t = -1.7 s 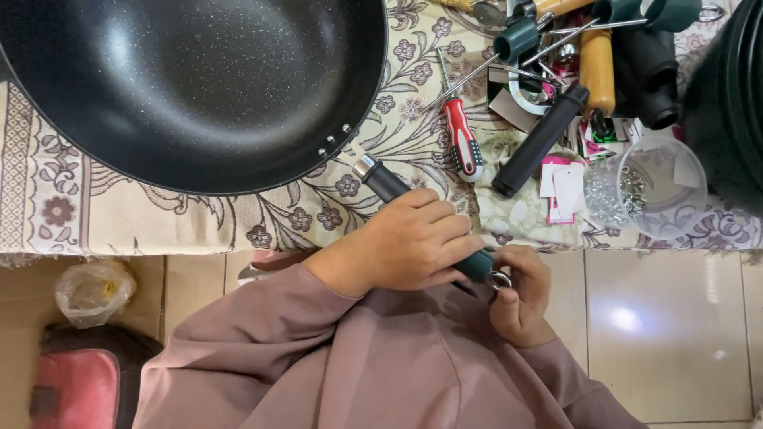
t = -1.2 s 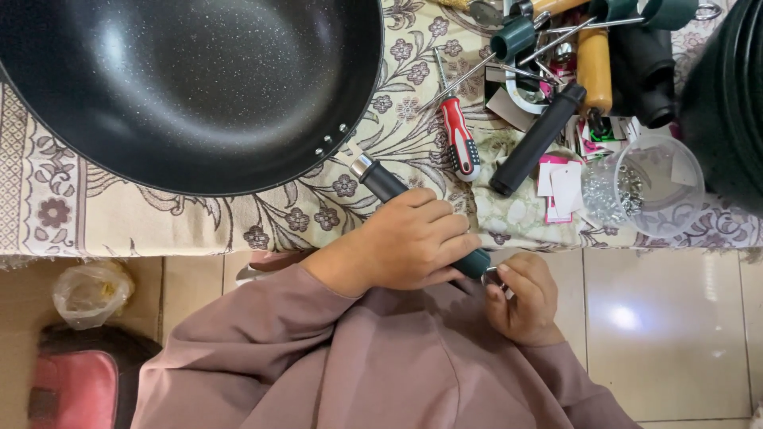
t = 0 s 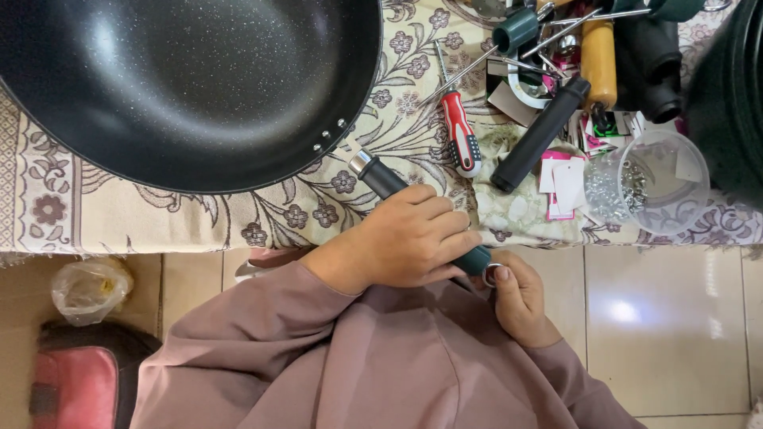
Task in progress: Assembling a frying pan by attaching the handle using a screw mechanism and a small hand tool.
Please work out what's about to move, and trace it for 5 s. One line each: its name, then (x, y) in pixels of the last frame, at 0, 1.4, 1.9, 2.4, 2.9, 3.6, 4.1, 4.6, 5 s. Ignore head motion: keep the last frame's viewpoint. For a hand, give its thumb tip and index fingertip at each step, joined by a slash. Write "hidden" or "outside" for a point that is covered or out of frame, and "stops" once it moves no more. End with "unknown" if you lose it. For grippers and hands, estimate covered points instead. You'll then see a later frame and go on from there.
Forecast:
right hand: (501, 262)/(474, 278) (499, 269)/(472, 285) (499, 277)/(486, 273) (480, 298)/(506, 260) (506, 267)/(486, 283) (510, 268)/(484, 271) (488, 288)/(492, 263) (504, 278)/(496, 256) (496, 274)/(481, 265)

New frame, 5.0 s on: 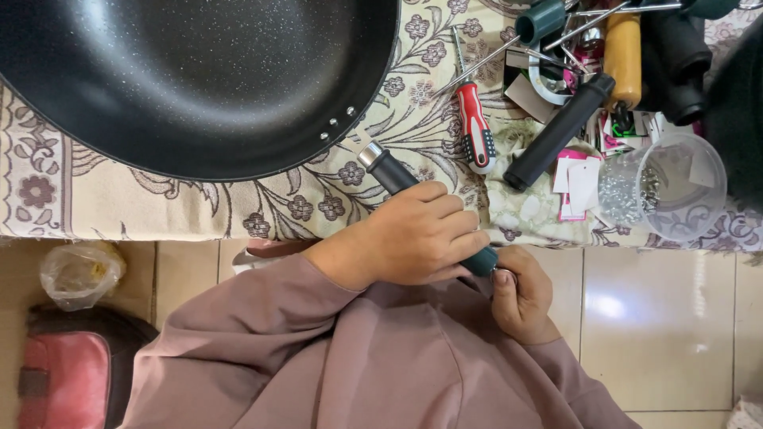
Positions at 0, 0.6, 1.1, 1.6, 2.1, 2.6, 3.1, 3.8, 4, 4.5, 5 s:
black speckled frying pan: (199, 55) (198, 62) (199, 64) (199, 64) (199, 65) (200, 65) (203, 67) (192, 70) stops
black cylindrical pan handle: (423, 207) (422, 207) (421, 207) (420, 206) (419, 206) (418, 206) (418, 207) (396, 210) stops
ring-head screw with dark green end cap: (489, 267) (487, 267) (487, 267) (487, 267) (487, 268) (485, 267) (484, 266) (458, 270) stops
left hand: (475, 269)/(479, 233) (469, 268)/(474, 234) (466, 266)/(477, 232) (467, 267)/(476, 232) (466, 267)/(475, 232) (464, 267)/(471, 232) (465, 267)/(468, 235) (437, 273)/(429, 241) stops
right hand: (504, 273)/(489, 263) (493, 268)/(483, 259) (492, 266)/(480, 260) (493, 265)/(479, 260) (491, 264)/(478, 260) (492, 263)/(478, 260) (491, 265)/(477, 261) (471, 265)/(458, 272) (454, 302)/(472, 258) (494, 259)/(471, 265) (480, 262)/(465, 267)

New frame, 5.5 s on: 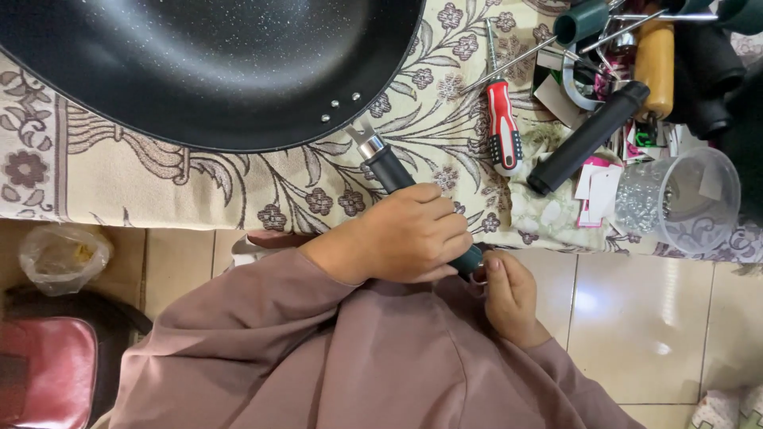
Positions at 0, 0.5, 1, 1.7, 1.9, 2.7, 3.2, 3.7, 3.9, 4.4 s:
black speckled frying pan: (209, 40) (205, 39) (207, 35) (202, 31) (206, 33) (206, 30) (224, 22) (267, 15) stops
black cylindrical pan handle: (417, 204) (417, 205) (418, 204) (417, 202) (416, 204) (426, 208) (439, 215) (440, 215) (434, 215) (475, 241)
ring-head screw with dark green end cap: (473, 267) (474, 269) (477, 270) (474, 267) (471, 267) (474, 269) (473, 272) (494, 270) (493, 267) (521, 306)
left hand: (457, 269)/(453, 237) (460, 270)/(453, 238) (457, 270)/(456, 238) (455, 271)/(456, 234) (453, 275)/(455, 236) (441, 277)/(457, 234) (469, 286)/(503, 254) (487, 281)/(498, 247) (488, 280)/(495, 243) (536, 301)/(520, 285)
right hand: (491, 258)/(474, 272) (486, 270)/(475, 268) (459, 290)/(485, 257) (454, 278)/(485, 252) (455, 275)/(476, 249) (472, 276)/(491, 251) (484, 269)/(481, 260) (496, 277)/(502, 247) (474, 286)/(505, 264) (524, 317)/(530, 309)

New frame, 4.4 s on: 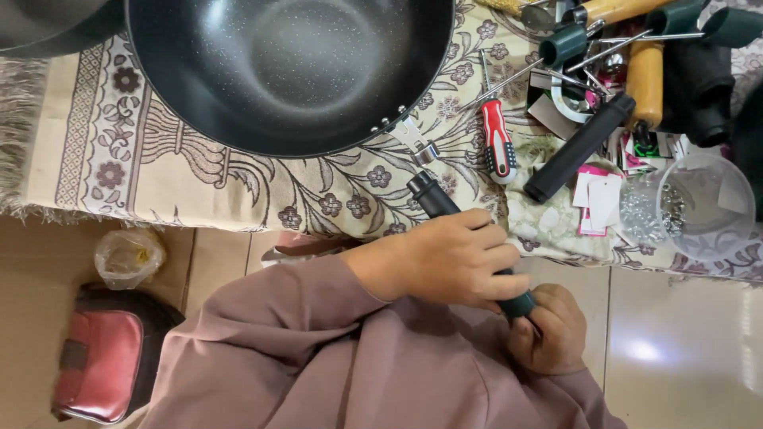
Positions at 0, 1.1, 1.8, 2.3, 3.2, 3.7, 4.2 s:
black cylindrical pan handle: (463, 236) (465, 221) (467, 227) (480, 229) (465, 228) (492, 218) (492, 213)
ring-head screw with dark green end cap: (521, 311) (517, 301) (524, 299) (539, 306) (514, 306) (557, 291) (557, 285)
left hand: (521, 292)/(507, 278) (521, 275)/(513, 271) (424, 178)/(434, 157) (432, 198)/(428, 158) (419, 187)/(439, 153) (424, 185)/(442, 150) (430, 178)/(447, 145)
right hand: (523, 321)/(531, 316) (495, 297)/(532, 296) (504, 274)/(534, 306) (518, 275)/(557, 312) (504, 308)/(512, 315) (526, 281)/(575, 287) (531, 290)/(572, 274)

